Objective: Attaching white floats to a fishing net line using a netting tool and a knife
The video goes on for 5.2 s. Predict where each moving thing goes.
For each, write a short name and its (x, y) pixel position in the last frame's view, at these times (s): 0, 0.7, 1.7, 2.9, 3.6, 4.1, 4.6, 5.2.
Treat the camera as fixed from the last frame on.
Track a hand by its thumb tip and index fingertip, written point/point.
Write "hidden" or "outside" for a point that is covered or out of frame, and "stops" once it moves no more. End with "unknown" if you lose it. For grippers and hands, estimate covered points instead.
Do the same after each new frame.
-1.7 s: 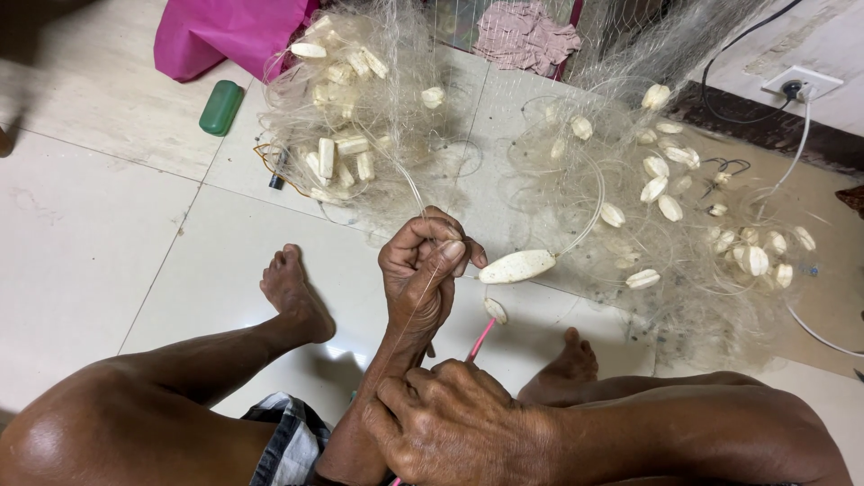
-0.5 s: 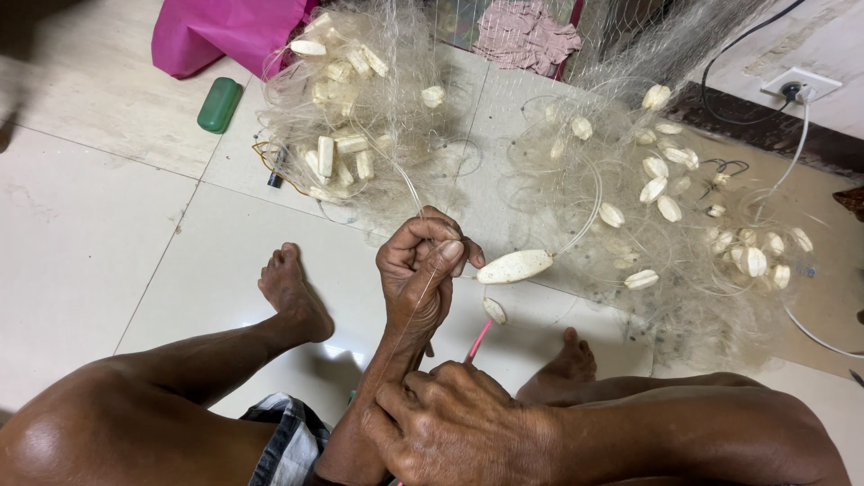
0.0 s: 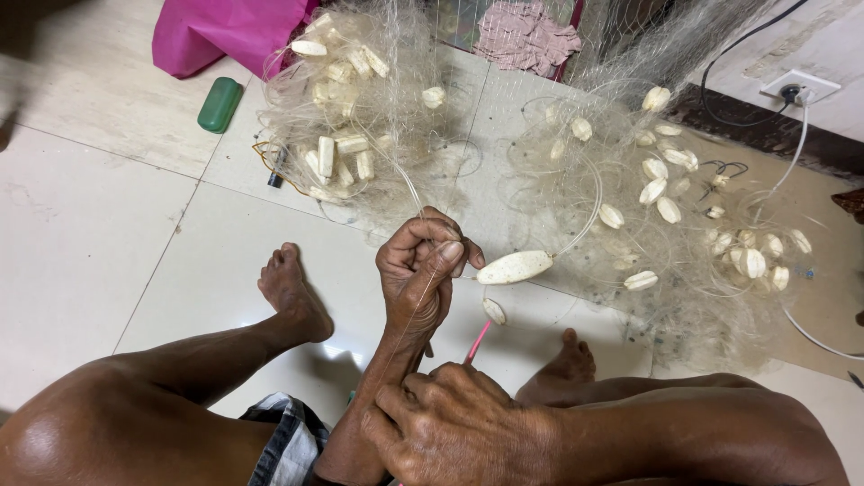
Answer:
pink netting needle: (468, 359) (534, 136) (550, 219) (523, 232) (525, 237) (479, 247) (524, 232) (436, 346)
white oval float: (514, 267) (514, 261) hidden (524, 273) (516, 275) (528, 256) stops
clear fishing net line: (414, 196) (422, 195) (420, 199) (446, 206) (448, 207) (440, 202) (441, 200) (447, 195)
left hand: (455, 249)/(452, 245) (449, 243)/(448, 239) (450, 239)/(446, 237) (474, 263)/(469, 257) (487, 263)/(481, 258) (472, 255)/(469, 252) (476, 248)/(475, 244) (486, 249)/(480, 248)
right hand: (392, 442)/(389, 414) (549, 150)/(550, 152) (488, 234)/(499, 246) (478, 282)/(489, 246) (467, 275)/(477, 253) (482, 235)/(495, 240) (458, 247)/(452, 244) (382, 422)/(384, 434)

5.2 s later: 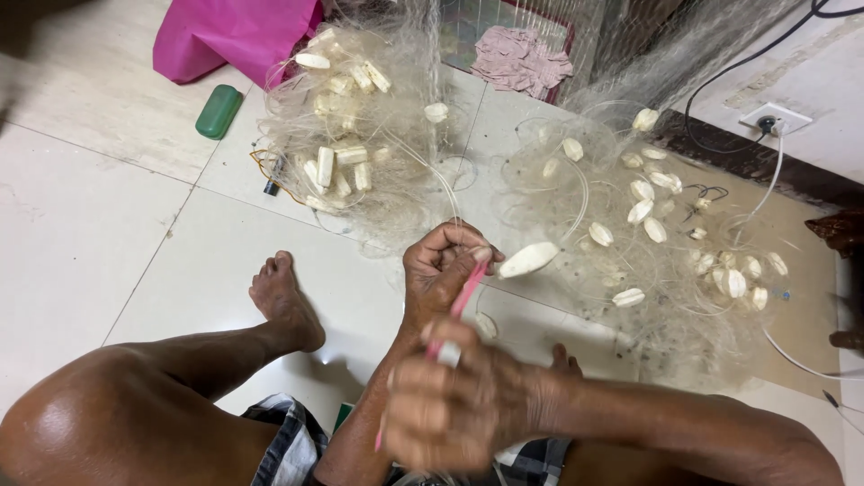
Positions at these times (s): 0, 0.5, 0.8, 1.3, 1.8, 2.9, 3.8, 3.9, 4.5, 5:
pink netting needle: (439, 344) (585, 265) (586, 341) (565, 352) (555, 358) (551, 360) (546, 352) (544, 353) (560, 344) (572, 294)
right hand: (384, 417)/(388, 428) (536, 274)/(568, 232) (515, 403)/(504, 341) (506, 377)/(498, 370) (490, 390)/(489, 377) (496, 395)/(481, 373) (503, 389)/(494, 380) (504, 389)/(498, 383) (502, 365)/(505, 376) (596, 177)/(561, 179)

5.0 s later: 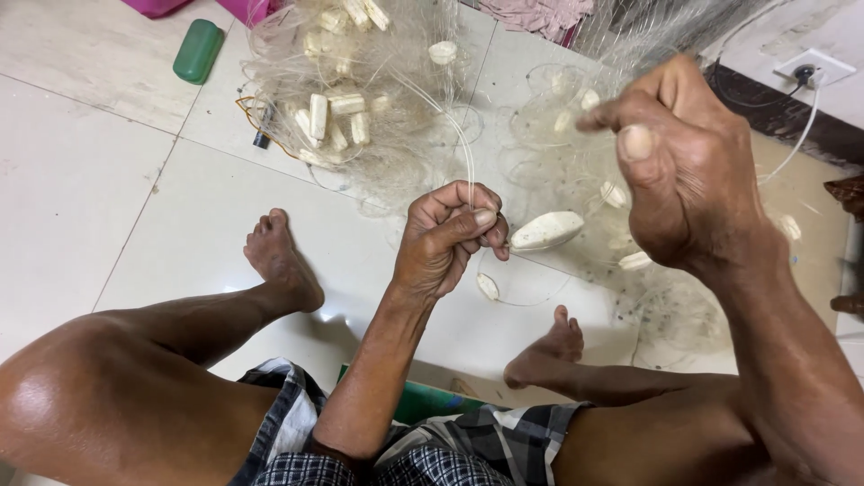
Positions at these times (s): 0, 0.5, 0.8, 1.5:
pink netting needle: (586, 264) (610, 198) (598, 198) (593, 199)
left hand: (488, 216)/(489, 212) (494, 222)/(495, 216) (502, 227)/(501, 219) (508, 230)/(508, 229)
right hand: (633, 132)/(584, 134) (546, 193)/(539, 178) (542, 198)/(538, 182) (501, 208)/(490, 213)

